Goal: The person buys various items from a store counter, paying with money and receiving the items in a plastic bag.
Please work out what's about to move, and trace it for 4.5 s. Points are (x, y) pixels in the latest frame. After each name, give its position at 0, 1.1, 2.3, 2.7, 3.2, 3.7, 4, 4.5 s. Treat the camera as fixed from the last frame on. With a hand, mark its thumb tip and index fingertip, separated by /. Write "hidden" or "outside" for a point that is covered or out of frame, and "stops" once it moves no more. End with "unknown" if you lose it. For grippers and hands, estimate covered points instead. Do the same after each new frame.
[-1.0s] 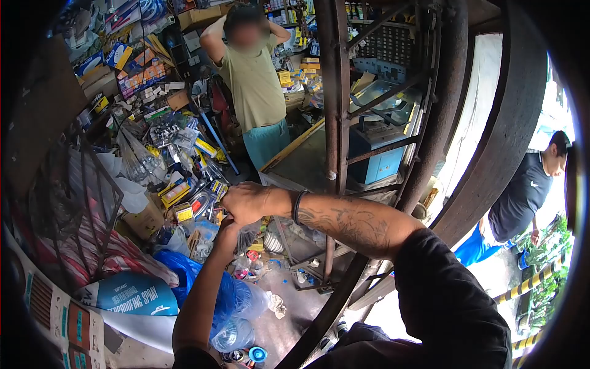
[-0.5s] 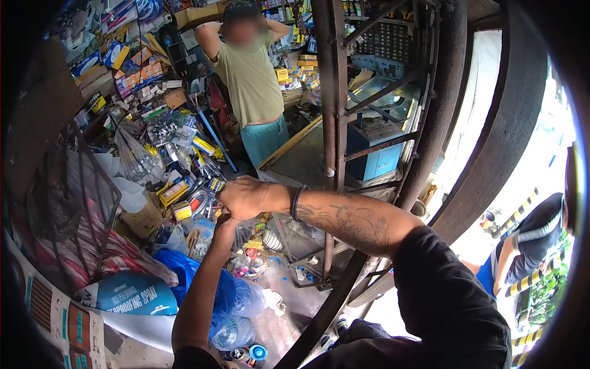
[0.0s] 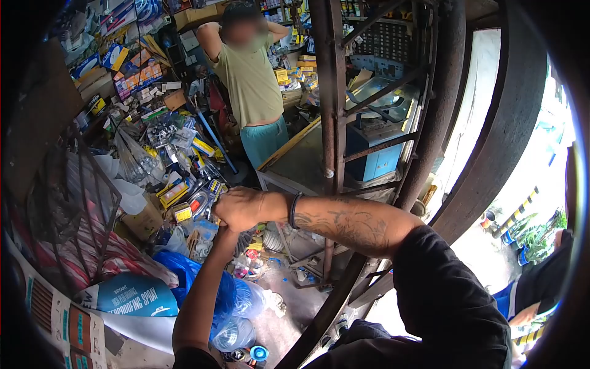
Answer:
small clear plastic bag of items: (217, 220) (219, 219) (276, 239) (294, 327) outside hidden hidden hidden
left hand: (242, 220)/(240, 206) (247, 218)/(246, 208) (284, 255)/(280, 248) (343, 362)/(342, 331) outside outside outside outside
right hand: (231, 219)/(232, 214) (228, 219)/(228, 213) (207, 214)/(208, 203) unknown

